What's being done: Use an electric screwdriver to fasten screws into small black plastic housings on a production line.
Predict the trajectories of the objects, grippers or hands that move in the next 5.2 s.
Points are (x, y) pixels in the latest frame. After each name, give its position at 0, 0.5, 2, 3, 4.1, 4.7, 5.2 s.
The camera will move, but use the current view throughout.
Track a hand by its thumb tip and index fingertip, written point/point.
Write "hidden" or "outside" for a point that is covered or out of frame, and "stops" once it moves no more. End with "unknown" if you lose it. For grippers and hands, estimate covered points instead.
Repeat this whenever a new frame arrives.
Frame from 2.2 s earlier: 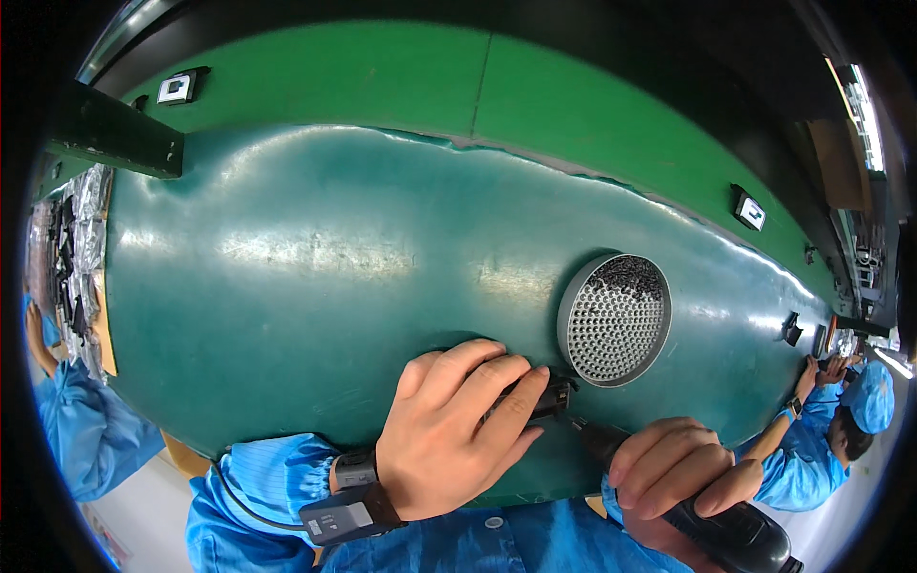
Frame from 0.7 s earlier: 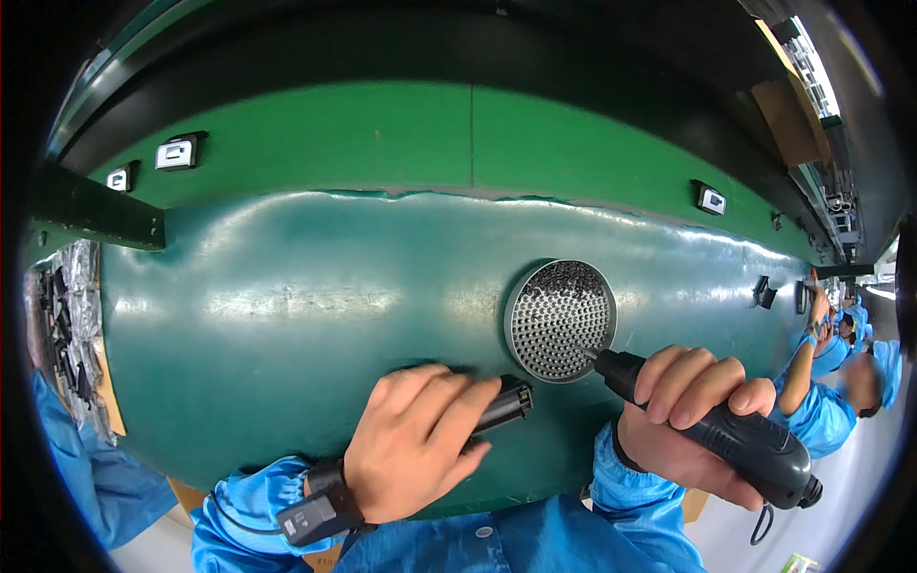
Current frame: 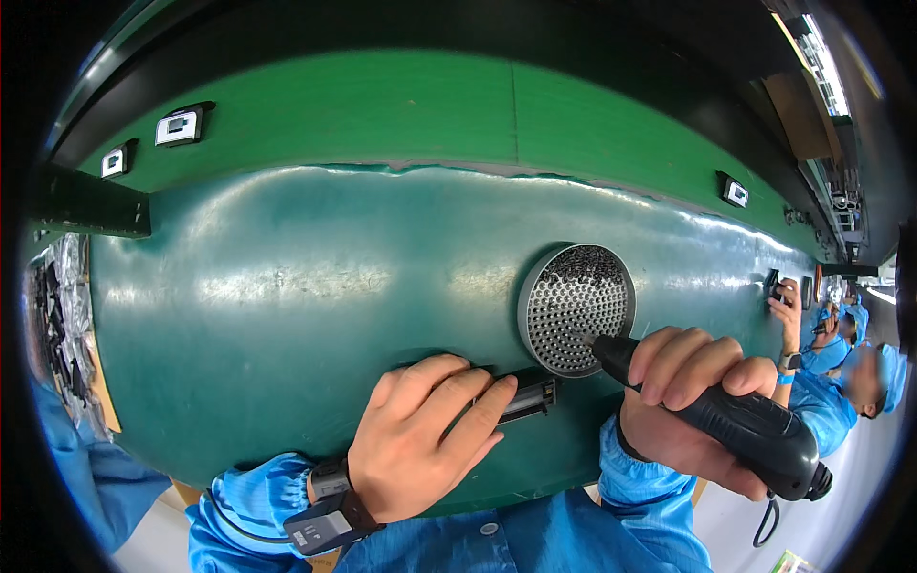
black electric screwdriver: (712, 408) (680, 495) (719, 404) (693, 489) (607, 534) (742, 365) (739, 362)
left hand: (487, 445)/(506, 387) (485, 434)/(504, 388) (481, 432)/(500, 384) (484, 433)/(499, 388) (483, 421)/(493, 388) (483, 436)/(492, 389) (481, 437)/(494, 389)
right hand: (753, 509)/(747, 377) outside/(725, 520) (756, 508)/(761, 374) outside/(751, 504) (529, 539)/(555, 512) (782, 454)/(769, 330) (777, 458)/(759, 320)

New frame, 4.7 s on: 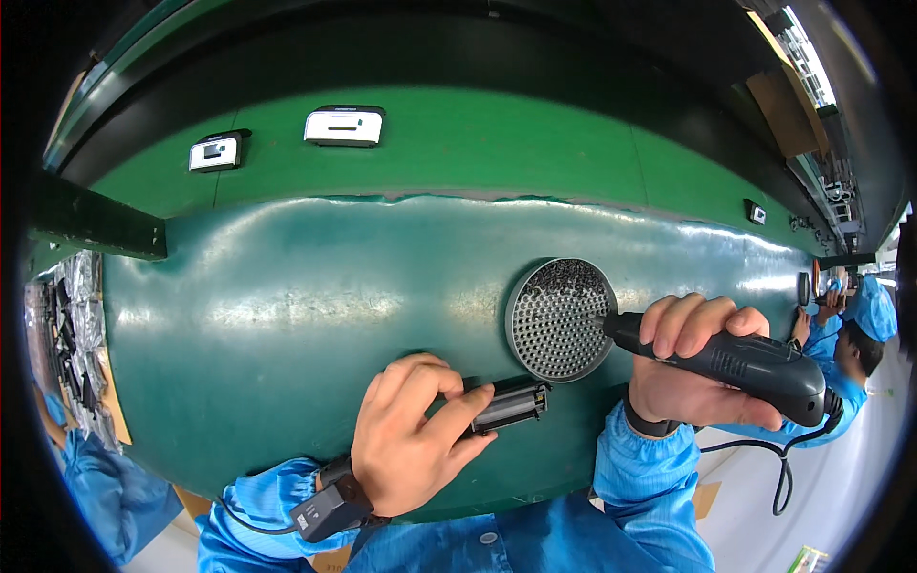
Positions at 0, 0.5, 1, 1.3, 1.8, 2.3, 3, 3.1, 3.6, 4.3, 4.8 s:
black electric screwdriver: (721, 358) (717, 356) (606, 498) (604, 495) (563, 530) (739, 442) (733, 336) (730, 338) (711, 376) (707, 361) (690, 437)
black plastic housing: (491, 408) (491, 409) (480, 407) (484, 409) (484, 409) (471, 445) (247, 108) (266, 100) stops
black plastic housing with white face: (216, 150) (216, 150) (216, 150) (216, 150) (216, 150) (216, 150) (216, 150) (327, 125) (470, 387) (466, 399) (485, 410)
left hand: (479, 442)/(484, 396) (478, 443)/(486, 396) (477, 441)/(488, 394) (479, 440)/(493, 391) (482, 430)/(497, 388) (453, 402)/(453, 352) (279, 131)/(266, 124) (302, 134)/(284, 127) (467, 418)/(501, 390) (456, 434)/(477, 404) (488, 437)/(501, 411)
right hand: (773, 442)/(743, 321) (767, 445)/(731, 313) outside/(628, 504) outside/(615, 477) (527, 539)/(553, 510) (780, 485)/(757, 414) (779, 374)/(740, 300) (777, 378)/(735, 303) (760, 423)/(708, 342) (773, 401)/(717, 330) (714, 514)/(707, 411)

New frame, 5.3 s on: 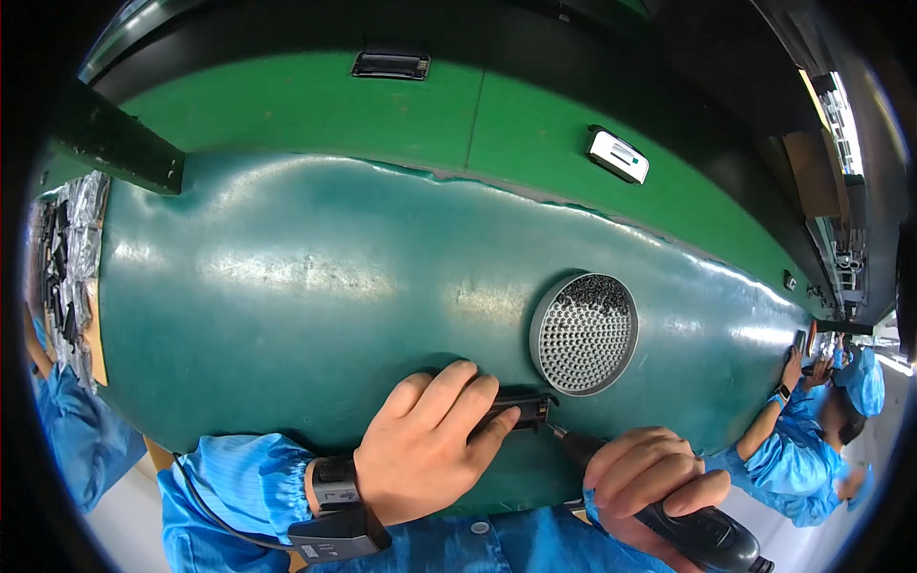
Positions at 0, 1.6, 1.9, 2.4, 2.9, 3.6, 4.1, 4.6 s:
black electric screwdriver: (663, 504) (727, 443) (716, 394) (715, 387) (720, 419) (609, 510) (606, 507) (600, 515)
left hand: (490, 435)/(503, 418) (480, 432)/(508, 412) (478, 435)/(521, 396) (476, 440)/(497, 391) (478, 444)/(497, 393) (478, 447)/(502, 397) (479, 443)/(497, 398) (474, 440)/(494, 395)
right hand: outside/(688, 509) (742, 552)/(757, 431) (752, 490)/(740, 357) (749, 479)/(727, 342) (756, 518)/(765, 378) outside/(626, 503) outside/(621, 493) outside/(611, 501)

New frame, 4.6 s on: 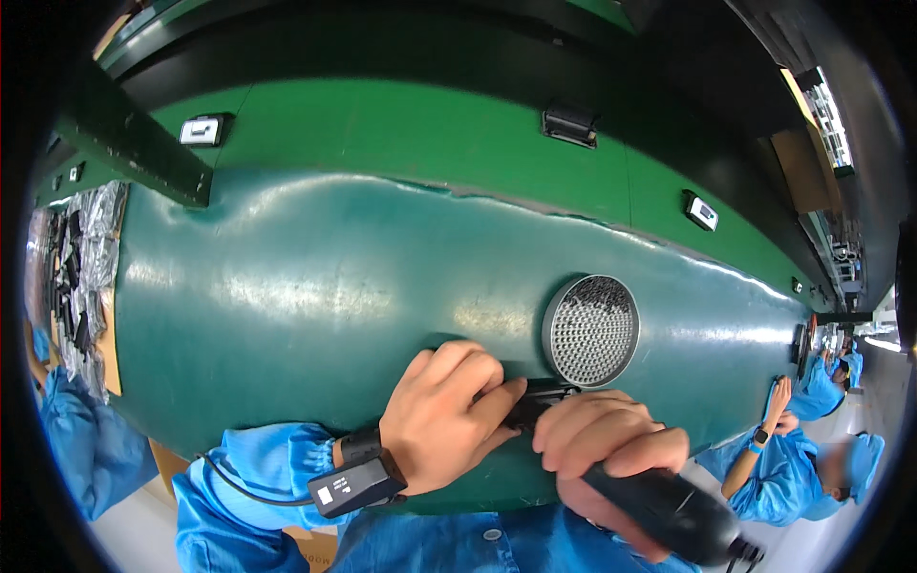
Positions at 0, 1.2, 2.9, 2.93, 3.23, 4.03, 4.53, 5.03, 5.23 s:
black electric screwdriver: (630, 480) (716, 358) (683, 454) (683, 454) (684, 451) (687, 463) (718, 374) (719, 376) (707, 382)
right hand: (654, 563)/(639, 465) (763, 434)/(738, 319) (714, 542)/(719, 444) (713, 539)/(718, 441) (711, 537)/(717, 435) (690, 520)/(693, 451) (750, 451)/(740, 340) (742, 458)/(732, 342) (721, 467)/(717, 340)

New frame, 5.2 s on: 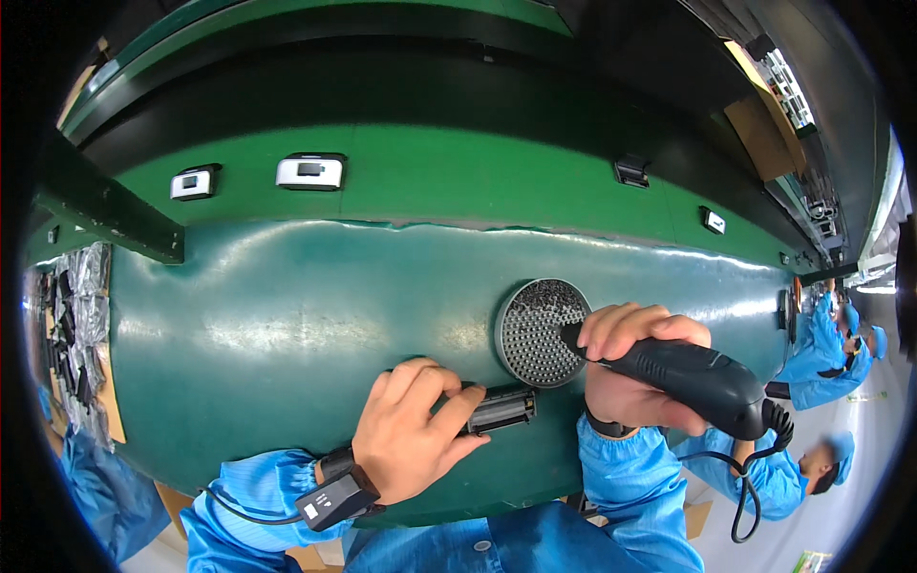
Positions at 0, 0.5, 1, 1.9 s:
black electric screwdriver: (668, 370) (604, 486) (596, 477) (592, 493)
right hand: (698, 454)/(671, 326) (655, 559)/(616, 468) (651, 546)/(600, 455) (625, 565)/(566, 481)

